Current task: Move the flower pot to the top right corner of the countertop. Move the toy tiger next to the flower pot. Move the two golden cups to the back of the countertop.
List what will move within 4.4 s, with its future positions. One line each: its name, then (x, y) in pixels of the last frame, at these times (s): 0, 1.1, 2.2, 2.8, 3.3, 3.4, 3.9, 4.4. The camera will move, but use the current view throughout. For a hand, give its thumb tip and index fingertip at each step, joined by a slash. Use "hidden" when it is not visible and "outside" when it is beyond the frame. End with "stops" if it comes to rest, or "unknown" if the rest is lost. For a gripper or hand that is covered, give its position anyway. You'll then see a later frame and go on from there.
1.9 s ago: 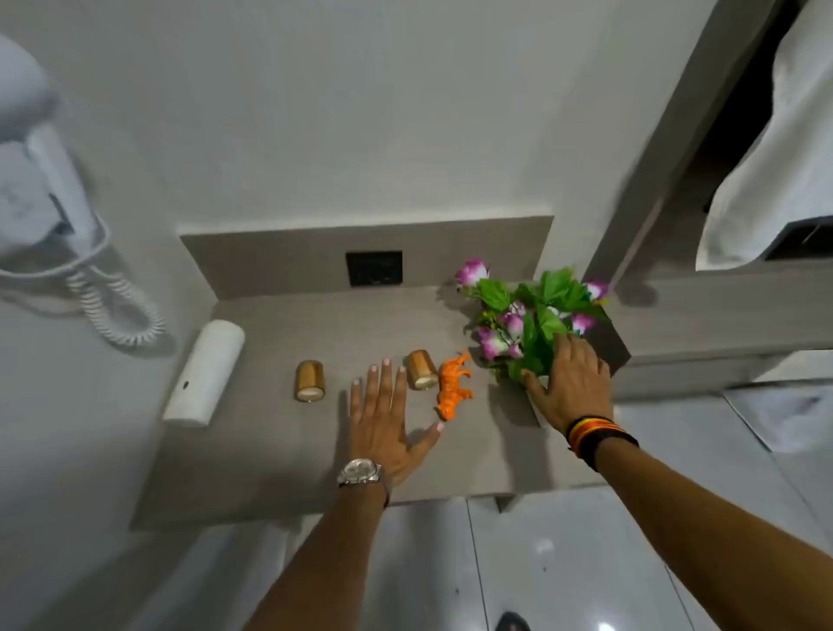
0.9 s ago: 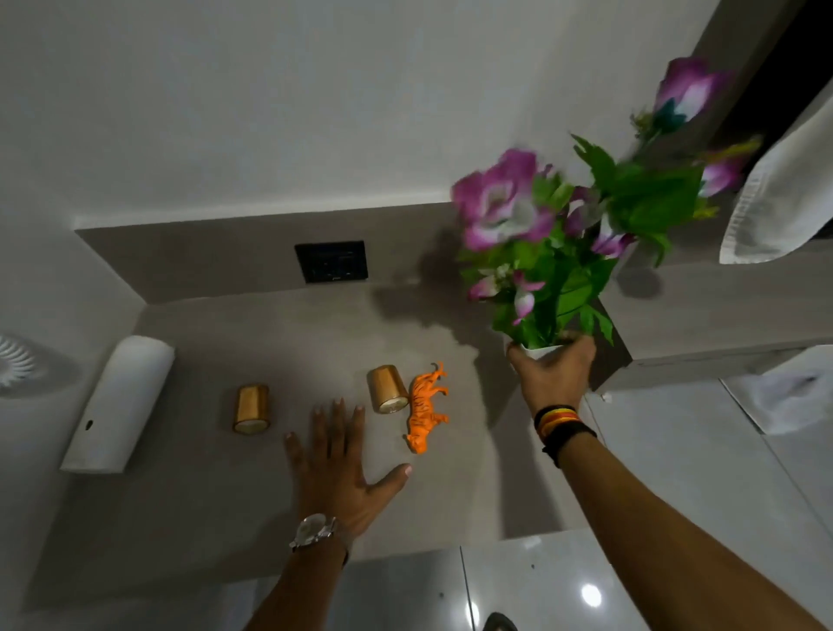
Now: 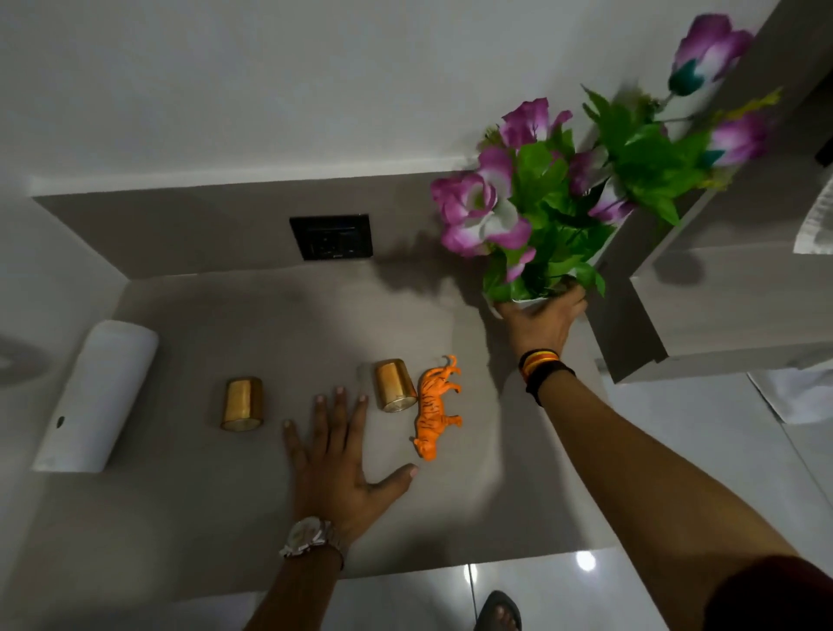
orange toy tiger: (433, 407) (442, 390) (460, 310) (460, 310) (460, 303) stops
golden candle cup: (394, 385) (394, 385) (394, 385) (394, 385) (394, 385) (394, 385) (394, 385) (387, 369)
left hand: (411, 468)/(362, 396) (412, 469)/(361, 398) (408, 464)/(361, 398) (409, 464)/(361, 396) (408, 464)/(362, 396) (409, 464)/(361, 396) (409, 462)/(360, 394) (357, 495)/(327, 413)
right hand: (496, 296)/(556, 282) (433, 431)/(452, 399) (509, 301)/(577, 289) (510, 292)/(576, 285) (456, 312)/(465, 314) (455, 306)/(467, 311) (421, 354)/(438, 347) (367, 380)/(397, 360)

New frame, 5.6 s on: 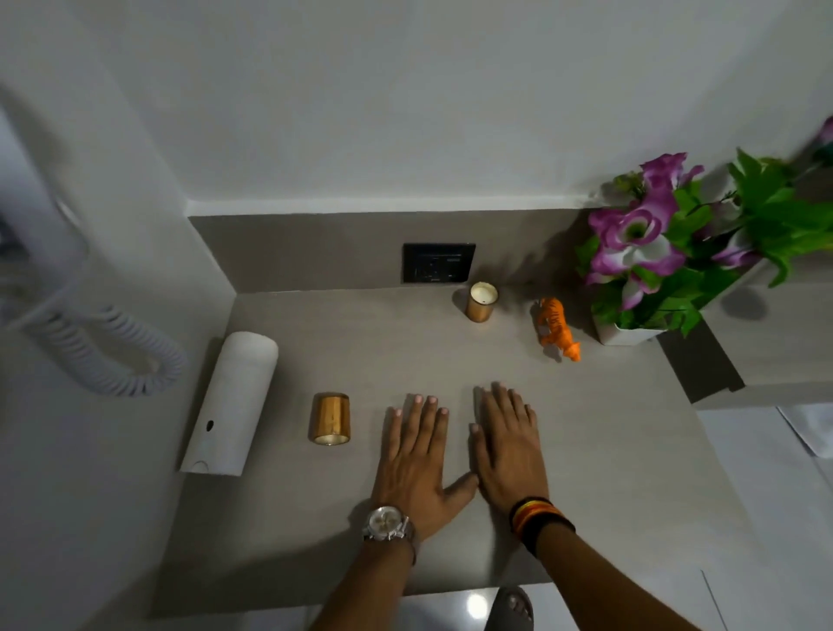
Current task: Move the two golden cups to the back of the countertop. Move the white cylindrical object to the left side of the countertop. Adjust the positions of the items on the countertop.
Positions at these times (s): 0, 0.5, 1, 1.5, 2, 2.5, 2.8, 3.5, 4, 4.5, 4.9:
golden candle cup: (331, 418) (320, 410) (389, 303) stops
white cylindrical air freshener: (232, 403) (232, 403) (232, 403) (232, 403) (236, 396) (264, 326) (257, 286) (229, 269) stops
left hand: (474, 470)/(441, 409) (335, 424)/(308, 400) (408, 307)/(390, 298) (365, 379)/(312, 345) (280, 441)/(222, 444) (314, 323)/(242, 307) (296, 278)/(220, 271) (279, 294)/(220, 292) (276, 323)/(244, 325) (336, 378)/(307, 356) (380, 430)/(354, 392)
right hand: (478, 423)/(485, 387) (469, 426)/(478, 391) (468, 424)/(478, 390) (468, 426)/(479, 389) (459, 432)/(466, 394) (433, 412)/(443, 380) (431, 409)/(442, 378) (429, 408)/(441, 376) (428, 408)/(441, 376) (429, 407)/(442, 376) (433, 400)/(447, 373)

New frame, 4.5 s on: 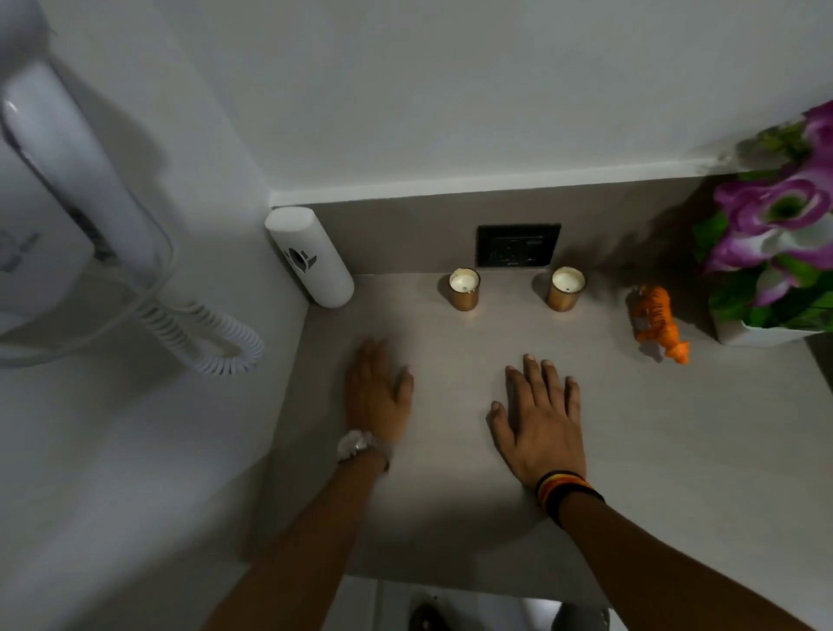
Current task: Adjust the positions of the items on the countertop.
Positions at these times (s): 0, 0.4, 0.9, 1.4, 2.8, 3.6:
white pot with purple flowers: (778, 250) (778, 250) (778, 250) (778, 250) (778, 250) outside
left hand: (404, 366)/(378, 342) (446, 422)/(422, 381) stops
right hand: (498, 403)/(515, 370) (503, 397)/(521, 368) (451, 302)/(476, 279) (520, 319)/(542, 307) (654, 340)/(691, 341) (745, 327)/(827, 325)

